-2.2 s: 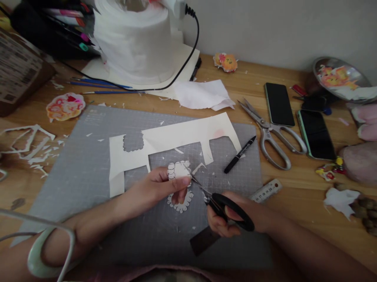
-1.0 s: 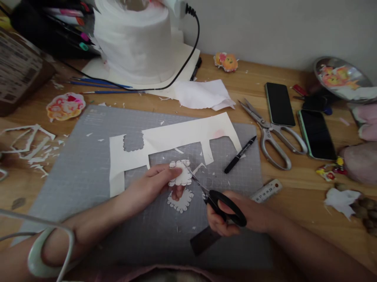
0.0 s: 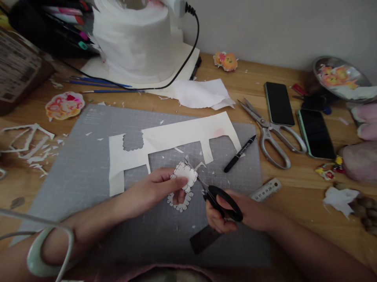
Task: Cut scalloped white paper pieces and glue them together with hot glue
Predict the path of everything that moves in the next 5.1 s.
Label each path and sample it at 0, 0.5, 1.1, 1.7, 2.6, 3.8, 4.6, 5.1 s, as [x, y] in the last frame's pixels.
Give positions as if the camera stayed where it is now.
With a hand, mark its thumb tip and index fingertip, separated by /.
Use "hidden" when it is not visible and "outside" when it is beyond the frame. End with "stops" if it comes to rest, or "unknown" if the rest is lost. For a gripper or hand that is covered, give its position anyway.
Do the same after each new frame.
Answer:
black-handled scissors: [212, 196] [216, 184] [224, 182] outside [227, 222] [235, 260] stops
scalloped white paper piece: [186, 176] [183, 173] [181, 163] [182, 170] [171, 158] [173, 142] [164, 135] [159, 135]
white tissue sheet: [201, 94] [201, 94] [201, 94] [201, 94] [201, 94] [201, 94] [202, 90] [192, 94]
left hand: [190, 181]/[186, 200] [194, 181]/[189, 195] [181, 160]/[192, 177] [185, 170]/[184, 178] [172, 165]/[175, 152] [168, 147]/[166, 127] [165, 142]/[153, 127] [167, 139]/[156, 129]
right hand: [216, 195]/[221, 219] [218, 176]/[219, 203] [231, 165]/[220, 207] [221, 180]/[208, 212] [229, 165]/[223, 168] [200, 126]/[203, 121] [208, 97]/[203, 83] [197, 109]/[187, 106]

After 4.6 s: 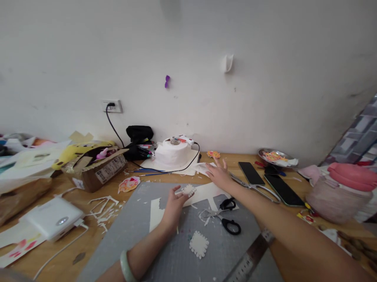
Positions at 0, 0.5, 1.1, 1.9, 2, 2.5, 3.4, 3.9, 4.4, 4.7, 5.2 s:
scalloped white paper piece: [187, 190] [185, 190] [179, 188] [179, 182] [178, 182] [182, 184] [187, 187] [189, 189] [194, 190] [192, 192] [192, 193]
white tissue sheet: [203, 168] [198, 170] [200, 187] [200, 190] [199, 190] [198, 193] [199, 207] stops
left hand: [189, 193]/[181, 187] [190, 190]/[183, 188] [189, 192]/[190, 188] [183, 202]/[182, 186] [182, 202]/[181, 185] [183, 207]/[185, 187] [180, 212]/[190, 192] [178, 214]/[192, 196] [180, 210]/[185, 191] [181, 212]/[180, 199] [187, 202]/[185, 196]
right hand: [206, 171]/[203, 165] [202, 176]/[197, 175] [200, 211]/[196, 210] [195, 211]/[190, 198] [195, 216]/[191, 197] [195, 216]/[191, 196] [188, 189]/[190, 190] [191, 192]/[193, 194] [192, 196]/[194, 198] [191, 199]/[194, 201] [191, 199]/[193, 202]

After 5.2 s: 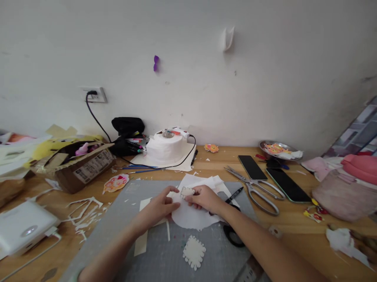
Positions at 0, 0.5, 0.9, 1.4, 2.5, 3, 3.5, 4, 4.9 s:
scalloped white paper piece: [187, 193] [185, 194] [184, 195] [193, 181] [181, 206] [180, 207] [181, 207] [180, 207] [177, 198]
white tissue sheet: [196, 208] [196, 203] [196, 200] [196, 204] [198, 199] [197, 199] [197, 199] [197, 199] [193, 191]
right hand: [185, 200]/[188, 202] [183, 203]/[190, 204] [184, 201]/[187, 209] [194, 185]/[195, 185] [185, 202]/[189, 208] [183, 205]/[188, 210] [183, 206]/[188, 209] [185, 201]/[189, 206] [261, 200]/[266, 201]

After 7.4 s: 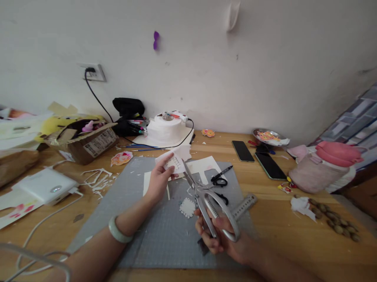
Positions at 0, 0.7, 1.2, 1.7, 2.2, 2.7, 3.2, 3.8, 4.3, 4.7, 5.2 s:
white tissue sheet: [177, 155] [180, 157] [182, 160] stops
left hand: [176, 166]/[173, 154] [179, 167]/[177, 156] [179, 166]/[175, 161] [179, 167]/[178, 160] [181, 167]/[181, 163] [184, 170]/[182, 166] [179, 168]/[172, 165] [180, 168]/[176, 164] [180, 168]/[176, 164] [179, 167]/[179, 164] [180, 168]/[180, 166]
right hand: [216, 221]/[198, 217] [215, 218]/[199, 214] [215, 213]/[201, 211] [215, 212]/[201, 213] [214, 211]/[200, 212] [215, 209]/[201, 212] [214, 212]/[200, 213] [210, 215]/[199, 215] stops

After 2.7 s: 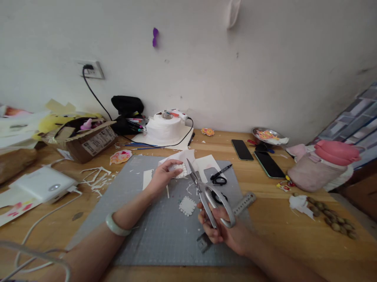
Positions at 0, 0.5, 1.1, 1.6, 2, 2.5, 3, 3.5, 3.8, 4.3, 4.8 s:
scalloped white paper piece: [178, 168] [177, 166] [178, 167] [178, 166] [179, 166] [180, 167] [179, 167] [179, 167] [177, 165] [168, 157] [168, 158]
white tissue sheet: [182, 159] [182, 161] [183, 160] [183, 160] [183, 159] [183, 160] [183, 159] [181, 156] [178, 154] [173, 150] [175, 153]
large silver scissors: [204, 193] [203, 193] [201, 193] [200, 194] [200, 194] [201, 194] [200, 194] [200, 194] [199, 194] [196, 197] [196, 196]
left hand: [183, 169]/[181, 165] [178, 167]/[172, 163] [179, 166]/[175, 163] [179, 167]/[176, 162] [178, 166]/[179, 163] [179, 166]/[179, 164] [178, 166]/[179, 163] [178, 166]/[179, 159] [175, 164]/[176, 156] [168, 160]/[167, 151] [169, 159]/[167, 151]
right hand: [214, 208]/[200, 210] [213, 210]/[199, 211] [209, 213]/[198, 213] [208, 216]/[198, 213] [209, 216]/[198, 213] [209, 215]/[198, 213] [210, 217]/[198, 213] [208, 216]/[197, 213] [210, 220]/[197, 215] [207, 225]/[195, 217] [209, 221]/[195, 217]

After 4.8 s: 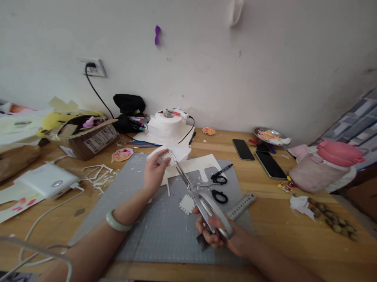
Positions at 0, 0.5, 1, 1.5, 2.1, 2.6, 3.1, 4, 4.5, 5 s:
scalloped white paper piece: [169, 157] [170, 158] [170, 158] [172, 160] [173, 161] [174, 162] [175, 164] [166, 160] [202, 192] [205, 204]
white tissue sheet: [176, 152] [174, 155] [174, 155] [173, 155] [173, 155] [174, 155] [175, 154] [174, 155] [201, 178] [200, 175]
large silver scissors: [197, 195] [197, 193] [197, 193] [198, 193] [199, 193] [199, 194] [200, 194] [200, 193] [237, 182] [225, 185]
left hand: [169, 157]/[168, 150] [172, 159]/[171, 154] [173, 159]/[171, 155] [174, 160]/[172, 155] [174, 160]/[175, 157] [174, 160]/[175, 155] [177, 163]/[176, 153] [168, 160]/[163, 152] [199, 190]/[196, 168] [191, 174]/[186, 161]
right hand: [209, 220]/[195, 215] [210, 218]/[197, 215] [210, 218]/[197, 214] [210, 216]/[198, 214] [209, 216]/[197, 214] [210, 216]/[198, 214] [212, 216]/[196, 214] [212, 217]/[198, 213] [213, 197]/[218, 193] [207, 203]/[214, 196]

